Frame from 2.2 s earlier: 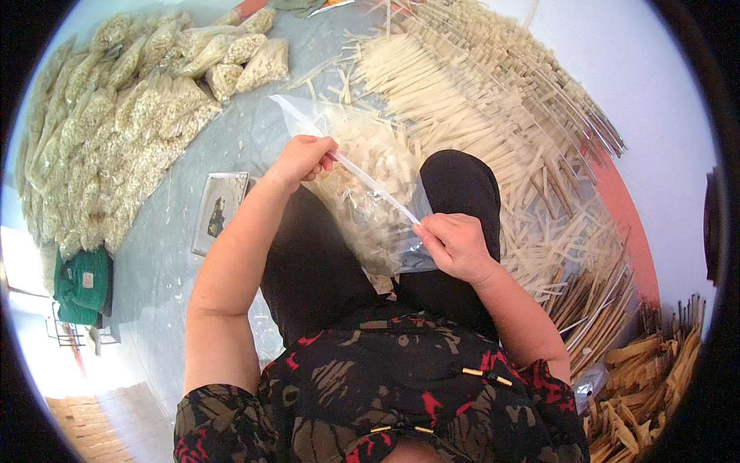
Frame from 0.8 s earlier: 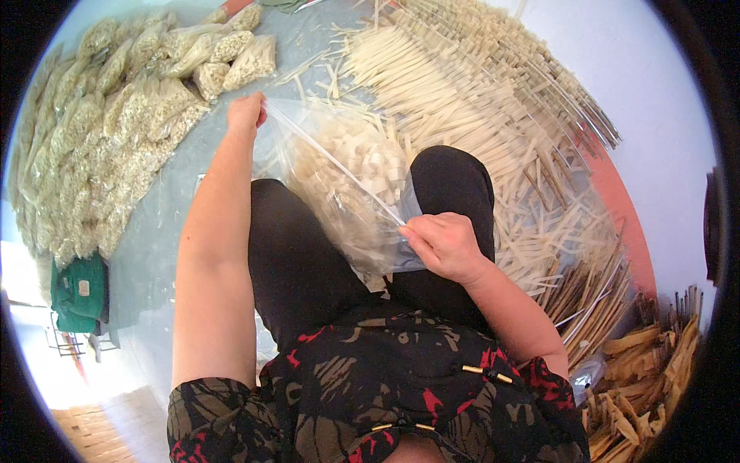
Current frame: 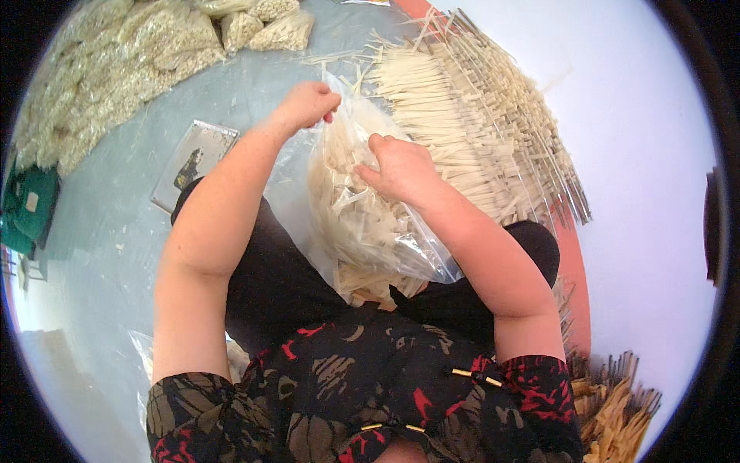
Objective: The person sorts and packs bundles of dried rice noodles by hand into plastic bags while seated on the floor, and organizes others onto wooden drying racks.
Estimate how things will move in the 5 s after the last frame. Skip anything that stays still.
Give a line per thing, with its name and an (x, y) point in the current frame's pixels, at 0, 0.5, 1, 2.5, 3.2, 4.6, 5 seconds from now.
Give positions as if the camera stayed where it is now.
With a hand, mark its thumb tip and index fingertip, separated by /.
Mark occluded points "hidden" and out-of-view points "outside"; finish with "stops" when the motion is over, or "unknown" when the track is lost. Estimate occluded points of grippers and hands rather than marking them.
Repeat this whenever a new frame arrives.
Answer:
clear bag filled with noodle pieces: (368, 197) (367, 195) (372, 204) (371, 191) (358, 211) (157, 394) hidden
left hand: (337, 101)/(331, 112) (365, 107)/(361, 103) (380, 156)/(386, 151) (352, 107)/(338, 127) (385, 148)/(390, 170) (144, 392)/(152, 390) (117, 242)/(125, 237)
right hand: (364, 164)/(380, 154) (397, 183)/(403, 181) (406, 180)/(411, 180) (404, 197)/(406, 195) (431, 182)/(426, 180) (528, 199)/(521, 200) (518, 262)/(512, 262)

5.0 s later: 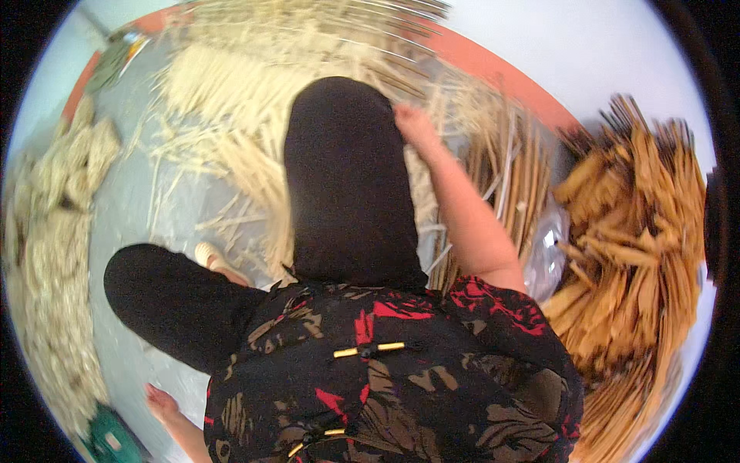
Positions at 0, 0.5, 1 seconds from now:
stack of folded plastic bags: (548, 252) (552, 260) (577, 234)
left hand: (147, 386)/(150, 378) (133, 139)/(136, 123) (224, 123)/(237, 115)
right hand: (390, 114)/(391, 118) (525, 272)/(533, 274) (582, 228)/(583, 229)

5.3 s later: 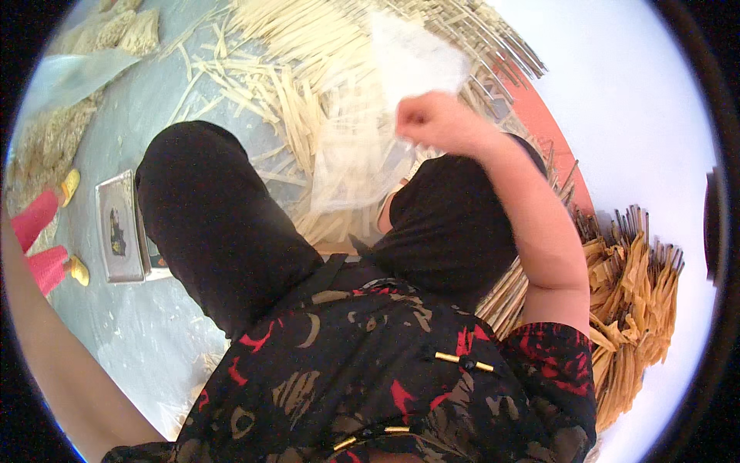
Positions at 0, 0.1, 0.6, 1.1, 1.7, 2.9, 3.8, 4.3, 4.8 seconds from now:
empty clear plastic bag: (370, 116) (369, 127) (459, 157) (459, 157) (459, 157) (354, 97) (316, 77) (342, 104) (357, 173)
stack of folded plastic bags: (75, 79) (93, 65) (575, 180) (511, 329) (507, 375) stops
left hand: (86, 52)/(77, 32) (156, 1)/outside (569, 263)/(602, 252) unknown
right hand: (402, 131)/(407, 129) (391, 138)/(392, 124) (619, 221)/(619, 210) (484, 356)/(486, 357) (546, 127)/(544, 137) (367, 81)/(374, 88) (359, 89)/(372, 97) (431, 93)/(439, 92) (448, 90)/(475, 34)

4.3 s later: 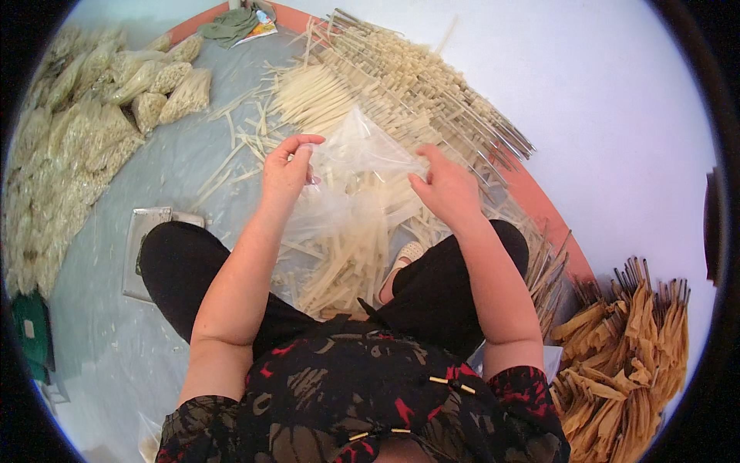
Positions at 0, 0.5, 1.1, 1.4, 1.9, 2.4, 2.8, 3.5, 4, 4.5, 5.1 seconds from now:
empty clear plastic bag: (353, 179) (355, 210) (311, 228) (336, 273) (329, 285) (309, 253) (294, 201) (282, 167) (121, 158) (218, 149) (244, 137)
left hand: (309, 144)/(320, 140) (300, 141)/(298, 143) (282, 145)/(251, 131) (319, 295)/(315, 251) (255, 272)/(267, 258) (201, 237)/(217, 201) (175, 190)/(203, 166) (176, 170)/(195, 153) (32, 217)/(29, 202) (172, 195)/(173, 180) (199, 178)/(198, 167)
right hand: (418, 176)/(425, 176) (417, 168)/(427, 130) (386, 281)/(380, 273) (367, 332)/(344, 324) (370, 240)/(378, 210) (414, 161)/(386, 138) (446, 108)/(430, 95) (418, 103)/(402, 95) outside (269, 93)/(265, 96) (313, 61)/(311, 61)

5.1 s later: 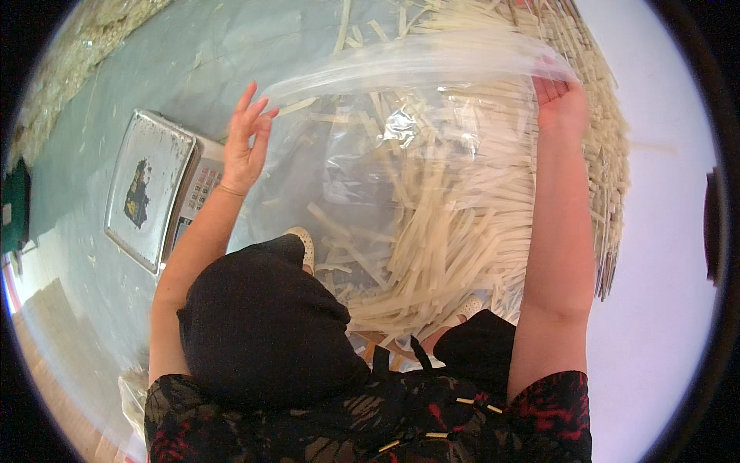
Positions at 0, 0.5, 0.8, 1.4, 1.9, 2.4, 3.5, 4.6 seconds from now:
empty clear plastic bag: (399, 122) (388, 91) (337, 60) (277, 88) (251, 127) (298, 116) (303, 107) (303, 107)
bundle of pale flat rice noodles: (434, 237) (434, 237) (434, 237) (434, 237) (434, 237) (434, 237) (434, 237) (378, 197)
metal digital weighing scale: (156, 191) (148, 189) (149, 193) (202, 158) stops
left hand: (263, 118)/(269, 100) (239, 167)/(230, 152) (246, 175)/(252, 177) (141, 168)/(131, 149) (189, 187)/(197, 186) (280, 225)/(287, 241) (315, 134)/(324, 114) (379, 194)/(358, 178)
right hand: (565, 70)/(557, 61) (577, 19)/(558, 5) outside (440, 38)/(415, 39) (383, 100)/(413, 84) (403, 70)/(406, 64) (492, 246)/(489, 240) (411, 197)/(433, 184)

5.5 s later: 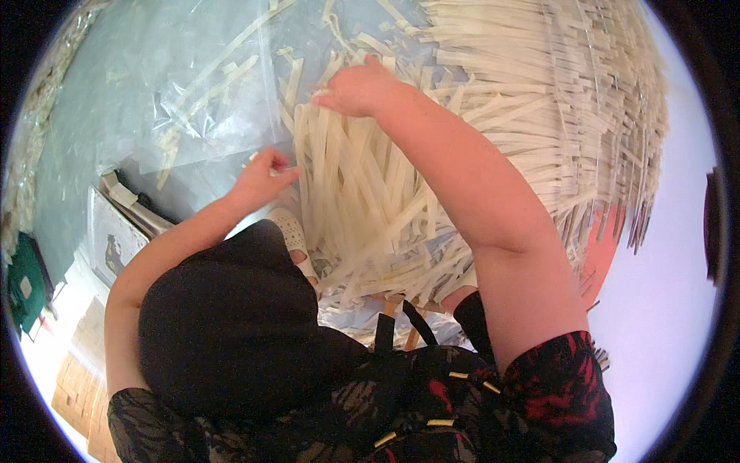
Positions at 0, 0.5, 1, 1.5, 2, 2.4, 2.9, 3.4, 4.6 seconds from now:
bundle of pale flat rice noodles: (358, 185) (349, 159) (354, 140) (356, 138) (358, 149) (355, 151) (350, 147) (369, 146) (371, 162)
left hand: (297, 171)/(284, 165) (342, 162)/(319, 152) (347, 146)/(311, 129) (348, 143)/(310, 126) (341, 145)/(306, 127) (340, 144)/(306, 129) (332, 150)/(303, 131) (301, 153)/(279, 128) (326, 191)/(314, 189)
right hand: (313, 90)/(324, 71) (380, 151)/(401, 134) (373, 248)/(362, 230) (479, 206)/(479, 198) (501, 269)/(501, 262) (574, 304)/(570, 292) (437, 163)/(435, 161) (427, 164)/(457, 146) outside

